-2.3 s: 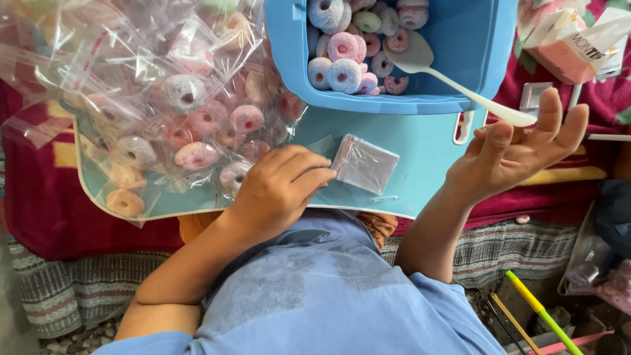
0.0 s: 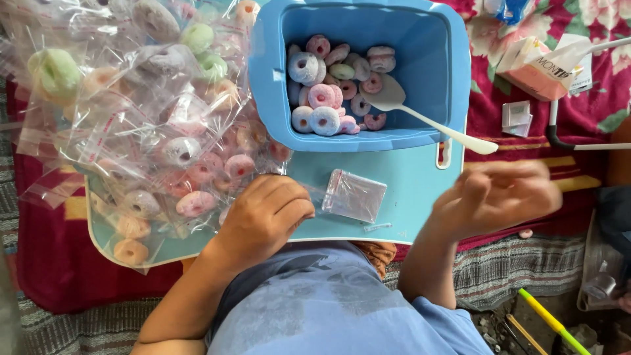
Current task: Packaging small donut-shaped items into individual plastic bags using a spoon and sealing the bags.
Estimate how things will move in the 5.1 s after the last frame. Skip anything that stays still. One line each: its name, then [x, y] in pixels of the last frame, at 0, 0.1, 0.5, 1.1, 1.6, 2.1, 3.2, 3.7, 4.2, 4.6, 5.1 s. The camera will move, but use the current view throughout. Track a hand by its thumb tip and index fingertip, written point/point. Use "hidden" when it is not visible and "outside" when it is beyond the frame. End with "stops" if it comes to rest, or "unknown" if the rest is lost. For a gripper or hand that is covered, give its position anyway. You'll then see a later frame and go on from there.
white plastic spoon: [426, 118] [426, 118] [442, 124] [465, 134] [459, 110] [396, 130] [398, 111] [418, 117] [425, 112] [384, 134] [406, 116]
left hand: [310, 203]/[306, 214] [315, 211]/[309, 219] [313, 220]/[313, 232] [315, 223]/[313, 233] [315, 225]/[313, 232] [317, 224]/[313, 230] [323, 225]/[315, 228] [308, 206]/[306, 209] [310, 203]/[299, 205] [309, 205]/[300, 206] [313, 209]/[297, 209]
right hand: [507, 185]/[533, 181] [463, 151]/[538, 147] [515, 148]/[502, 141] [559, 165]/[576, 149] [506, 161]/[515, 152] [435, 174]/[440, 162] [442, 105]/[434, 101] [486, 106]/[488, 105] [493, 134]/[495, 126] [433, 164]/[420, 169] [477, 108]/[475, 102]

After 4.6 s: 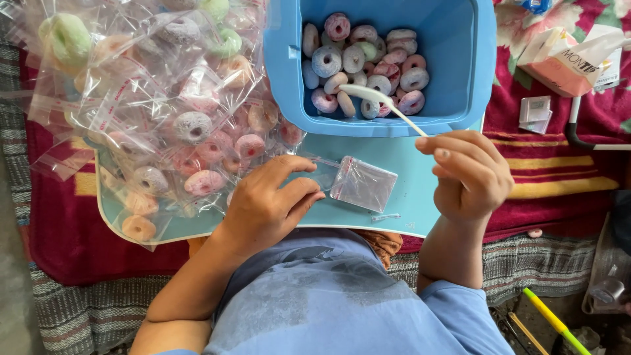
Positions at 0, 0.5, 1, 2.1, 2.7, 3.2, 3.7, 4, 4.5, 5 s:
white plastic spoon: [402, 116] [425, 101] [444, 108] [410, 198] [508, 162] [503, 140] [490, 141] [480, 123] [483, 116] [468, 106]
orange mini donut: [346, 104] [345, 104] [347, 101] [313, 176] hidden hidden hidden hidden hidden hidden
small clear plastic bag: [321, 172] [319, 171] [319, 167] [325, 162] [322, 205] [256, 157] hidden hidden hidden hidden
left hand: [319, 187]/[310, 188] [323, 192]/[307, 191] [317, 179]/[307, 182] [324, 184]/[320, 178] [310, 221]/[301, 221] [209, 226]/[204, 214] [121, 129]/[135, 34] [209, 239]/[208, 152] [351, 199]/[357, 195] [351, 197]/[351, 196]
right hand: [452, 150]/[439, 155] [503, 94]/[501, 87] [539, 116]/[544, 99] [501, 262]/[533, 272] [604, 270]/[603, 240] [584, 229]/[602, 218] [562, 224]/[570, 215] [538, 206]/[547, 192] [533, 198]/[539, 182] [477, 185]/[476, 171]

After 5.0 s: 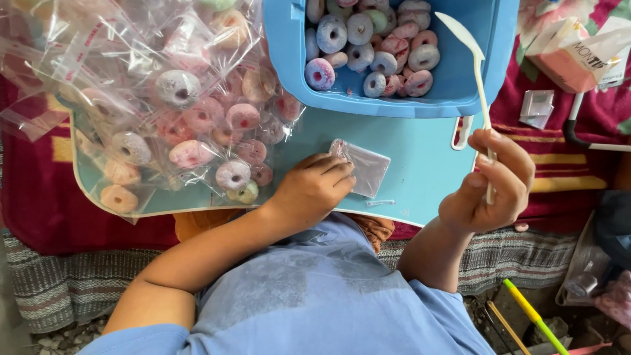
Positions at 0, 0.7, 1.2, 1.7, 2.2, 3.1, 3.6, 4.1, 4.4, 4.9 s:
white plastic spoon: [482, 94] [373, 84] [373, 84] [373, 84] [373, 84] [373, 84] [373, 84] [373, 84] hidden hidden
blue plastic tub: [390, 45] [390, 45] [390, 45] [390, 45] [390, 45] [390, 45] [424, 53] [595, 80] [518, 134] [495, 143]
stack of empty clear bags: [362, 168] [362, 168] [359, 175] [411, 179] stops
left hand: [348, 183]/[348, 182] [49, 197]/[11, 179] [69, 219]/[51, 195] [19, 133]/[20, 100] [11, 153]/[72, 118] [24, 148]/[78, 124] [14, 152]/[65, 118] [32, 156]/outside [137, 154]/[88, 68] [163, 155]/[107, 72]
right hand: [484, 179]/[484, 164] [419, 260]/[430, 215] [339, 176]/[341, 161] [462, 129]/[480, 114] [469, 132]/[486, 117] [467, 130]/[482, 111] [496, 79]/[541, 42] [601, 155]/outside [518, 175]/[550, 187] [562, 136]/[581, 123]

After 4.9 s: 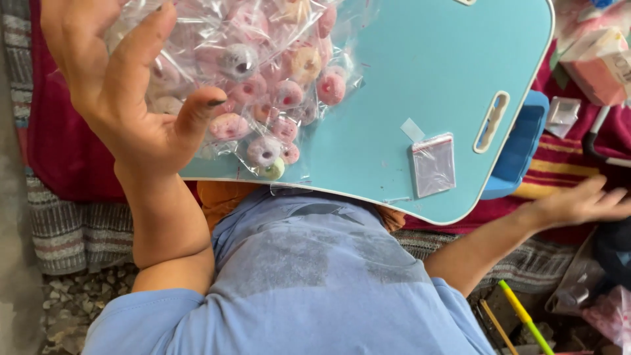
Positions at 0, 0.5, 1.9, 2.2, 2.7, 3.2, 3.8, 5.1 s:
bagged pink donut: [331, 88] [351, 85] [397, 112] [411, 119] [467, 55] [477, 46] stops
left hand: [221, 102]/[174, 14] [322, 188]/[327, 149] [383, 122]/[389, 119] [383, 129]/[384, 118] [335, 174]/[341, 161] [329, 177]/[337, 165] [327, 178]/[335, 165] [371, 141]/[368, 88]
right hand: [583, 145]/[605, 133] [378, 81]/[374, 80] [404, 115]/[406, 113] [423, 104]/[419, 115] [489, 29]/[500, 51] [457, 59]/[475, 30] [447, 59]/[484, 7] [416, 156]/[437, 108]

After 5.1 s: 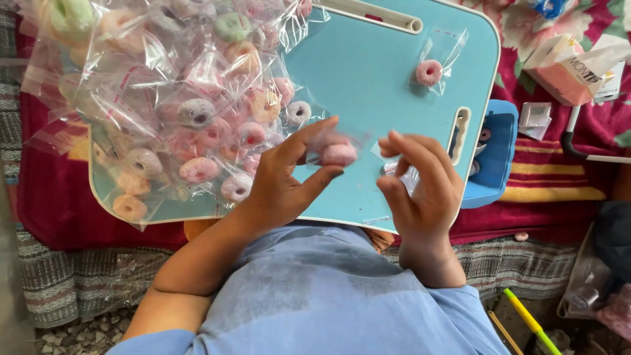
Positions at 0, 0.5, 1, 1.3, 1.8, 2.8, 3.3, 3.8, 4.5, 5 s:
bagged pink donut: [337, 152] [347, 165] [351, 168] [351, 165] [360, 155] [428, 71] [428, 72] [456, 60] stops
left hand: [338, 169]/[328, 121] [334, 161]/[332, 158] [331, 163]/[328, 163] [337, 161]/[345, 153] [346, 162]/[351, 150] [329, 194]/[332, 168] [319, 203]/[322, 176] [295, 212]/[302, 204] [212, 219]/[196, 206] [279, 207]/[280, 183]
right hand: [377, 181]/[392, 135] [372, 162]/[374, 144] [385, 158]/[377, 174] [388, 157]/[437, 114] [367, 160]/[374, 148] [446, 84]/[448, 86] [401, 101]/[406, 65] [430, 83]/[427, 62] [254, 12]/[256, 15] [347, 51]/[367, 68]

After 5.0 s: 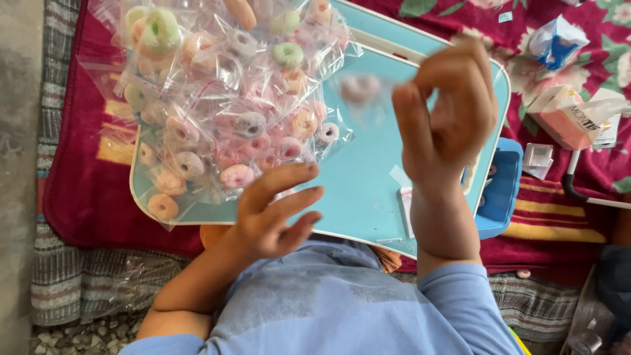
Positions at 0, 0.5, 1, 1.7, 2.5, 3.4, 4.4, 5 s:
bagged pale purple donut: [361, 90] [352, 149] [346, 184] [365, 189] [484, 123] [446, 96] stops
bagged peach donut: [317, 12] [317, 12] [317, 12] [317, 12] [317, 12] hidden [406, 128] [427, 127]
left hand: [315, 215]/[319, 192] [350, 193]/[351, 146] [344, 194]/[348, 145] [359, 199]/[366, 173] [334, 199]/[334, 169] [335, 219]/[341, 195] [351, 224]/[360, 204] [352, 230]/[362, 208]
right hand: [406, 81]/[416, 97] [337, 186]/[336, 184] [357, 187]/[359, 168] [362, 187]/[361, 180] [507, 109]/[515, 114] [314, 37]/[317, 11] [433, 107]/[419, 130] [485, 114]/[465, 122]

